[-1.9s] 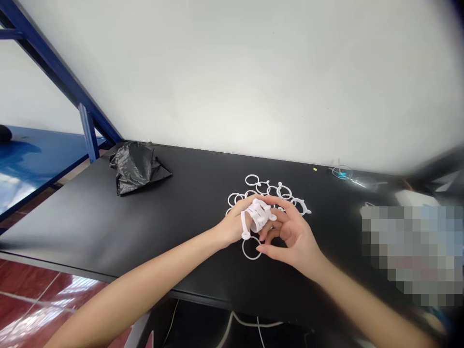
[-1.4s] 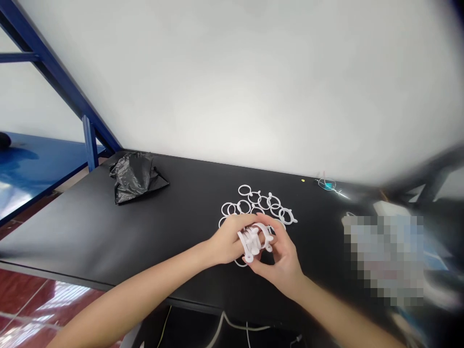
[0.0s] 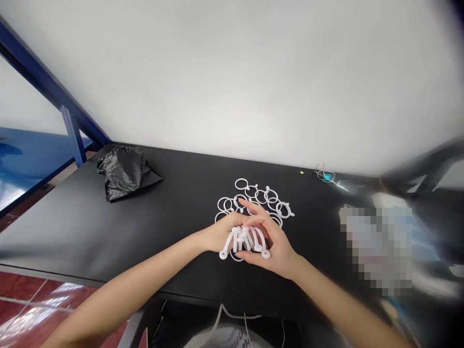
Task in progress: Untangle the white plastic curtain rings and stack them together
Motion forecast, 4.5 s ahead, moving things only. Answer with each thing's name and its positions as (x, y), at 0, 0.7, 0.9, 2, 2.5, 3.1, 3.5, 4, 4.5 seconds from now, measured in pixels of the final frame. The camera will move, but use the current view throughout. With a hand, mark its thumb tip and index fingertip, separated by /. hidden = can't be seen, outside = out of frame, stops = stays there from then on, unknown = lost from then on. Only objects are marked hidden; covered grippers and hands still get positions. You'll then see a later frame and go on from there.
bunch of white curtain rings: (244, 241) (238, 235) (238, 231) (226, 217) (228, 216) (235, 225) (237, 225) (230, 219) (237, 229)
white curtain ring: hidden hidden hidden (257, 205) (253, 214) (259, 221) (253, 218) hidden hidden
right hand: (239, 257)/(243, 230) (229, 246)/(220, 230) (234, 237)/(225, 208) (260, 212)/(259, 218) (257, 219)/(256, 224) (254, 218)/(246, 217) (253, 219)/(245, 211) (243, 232)/(248, 214) (232, 256)/(235, 241)

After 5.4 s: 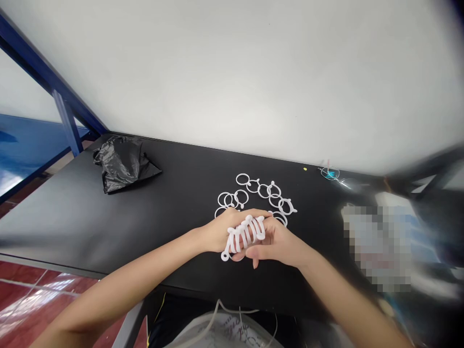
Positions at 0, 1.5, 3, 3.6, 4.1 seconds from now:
bunch of white curtain rings: (244, 235) (248, 224) (243, 225) stops
left hand: (258, 247)/(270, 216) (248, 233)/(256, 227) (248, 233)/(248, 228) (246, 222)/(245, 223) (243, 225)/(242, 224)
right hand: (244, 253)/(234, 249) (232, 237)/(238, 240) (235, 234)/(235, 241) (248, 216)/(246, 235) (247, 223)/(253, 244)

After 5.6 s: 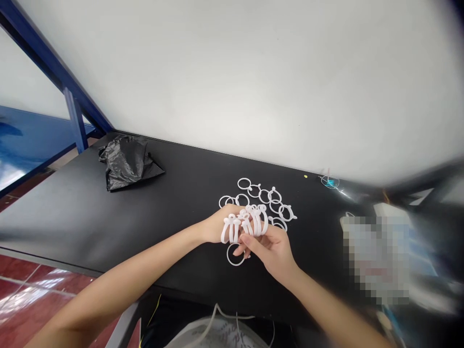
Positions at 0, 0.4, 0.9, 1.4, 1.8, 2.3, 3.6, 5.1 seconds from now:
bunch of white curtain rings: (245, 224) (246, 223) (247, 226) (259, 214) (260, 215) (268, 213) (266, 220) (201, 179)
left hand: (254, 238)/(251, 232) (247, 229)/(250, 225) (253, 233)/(256, 231) (249, 218)/(249, 220) (244, 218)/(239, 225) (250, 216)/(253, 218) (246, 216)/(236, 224) (192, 158)/(196, 157)
right hand: (242, 238)/(239, 240) (235, 239)/(234, 236) (239, 242)/(238, 250) (252, 223)/(248, 230) (252, 226)/(251, 235) (255, 223)/(247, 227) (251, 233)/(252, 242) (203, 188)/(207, 182)

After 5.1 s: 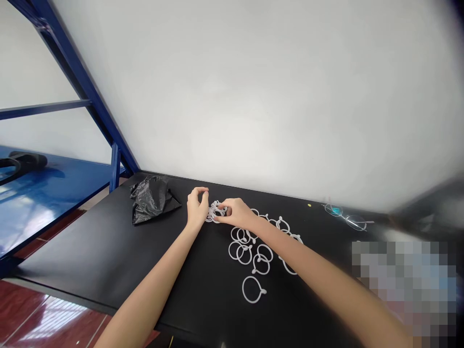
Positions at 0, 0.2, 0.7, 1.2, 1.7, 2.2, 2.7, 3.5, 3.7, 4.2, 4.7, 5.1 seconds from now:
bunch of white curtain rings: hidden hidden (254, 215) (260, 220) (257, 215) (265, 229) (244, 212) (230, 227) (235, 228) (246, 224) (250, 230) (252, 229)
few white curtain rings: hidden hidden (274, 225) (279, 229) (283, 223) (279, 222) (270, 223) (253, 224) (257, 226) (271, 223) (274, 227) (267, 235)
left hand: (205, 192)/(208, 191) (214, 195)/(216, 196) (244, 222)/(249, 217) (259, 224)/(266, 222) (260, 216)/(262, 218) (269, 242)/(270, 239) (244, 205)/(243, 204) (230, 233)/(243, 233) (235, 236)/(243, 236) (250, 219)/(245, 219) (254, 224)/(257, 219) (260, 231)/(262, 222)
right hand: (216, 220)/(218, 213) (228, 210)/(229, 207) (283, 225)/(279, 223) (268, 239)/(271, 234) (281, 228)/(279, 232) (279, 229)/(275, 230) (273, 230)/(269, 234) (257, 234)/(256, 240) (257, 232)/(261, 239) (268, 224)/(267, 227) (268, 234)/(266, 225) (272, 233)/(269, 234)

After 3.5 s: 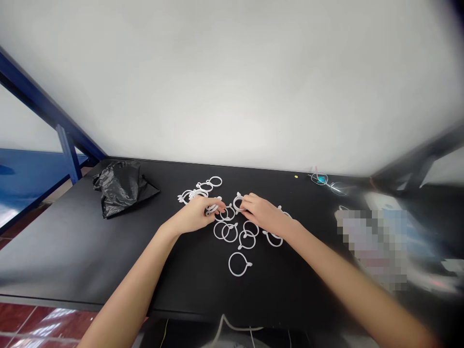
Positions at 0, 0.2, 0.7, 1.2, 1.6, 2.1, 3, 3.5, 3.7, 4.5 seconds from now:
bunch of white curtain rings: (213, 208) (220, 208) (230, 203) (234, 209) (235, 208) (240, 214) (247, 227) (234, 209) (215, 192) (226, 206)
few white curtain rings: (239, 202) (242, 204) (255, 200) (258, 204) (251, 213) (252, 217) hidden hidden hidden hidden
pair of white curtain rings: (225, 231) (225, 231) (225, 231) (225, 231) (225, 231) (225, 231) (225, 231) (225, 231) (225, 231) (257, 207)
left hand: (214, 214)/(228, 212) (220, 216)/(228, 215) (233, 198)/(229, 198) (237, 203)/(242, 197) (243, 210)/(246, 200) (250, 221)/(250, 201) (255, 243)/(258, 199) (239, 213)/(243, 200) (222, 191)/(224, 181) (229, 193)/(236, 191)
right hand: (243, 211)/(243, 217) (243, 209)/(247, 216) (252, 202)/(252, 204) (252, 212)/(251, 202) (256, 210)/(254, 211) (255, 219)/(253, 218) (260, 229)/(240, 213) (265, 204)/(251, 199) (237, 224)/(231, 221) (253, 201)/(254, 204)

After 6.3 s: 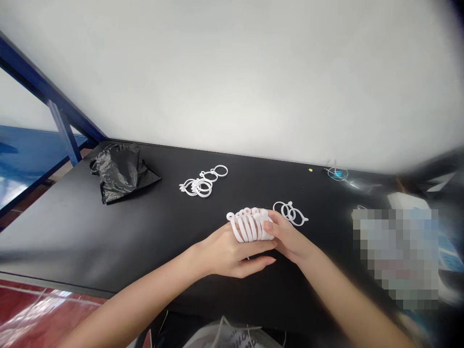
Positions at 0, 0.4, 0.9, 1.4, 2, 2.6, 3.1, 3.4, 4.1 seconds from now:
bunch of white curtain rings: (251, 224) (259, 228) (257, 226) (252, 218) (252, 213) (245, 204) (251, 216) (248, 217) (262, 201)
left hand: (270, 260)/(277, 248) (276, 271)/(272, 253) (277, 274)/(274, 252) (268, 255)/(263, 237) (260, 235)/(262, 226) (265, 234)/(272, 222) (262, 247)/(266, 244) (256, 249)/(256, 254) (252, 227)/(253, 232)
right hand: (260, 224)/(243, 225) (248, 231)/(247, 220) (251, 213)/(245, 210) (255, 232)/(242, 215) (255, 225)/(246, 214) (269, 197)/(268, 207) (271, 213)/(252, 189) (262, 227)/(246, 210) (263, 206)/(266, 202)

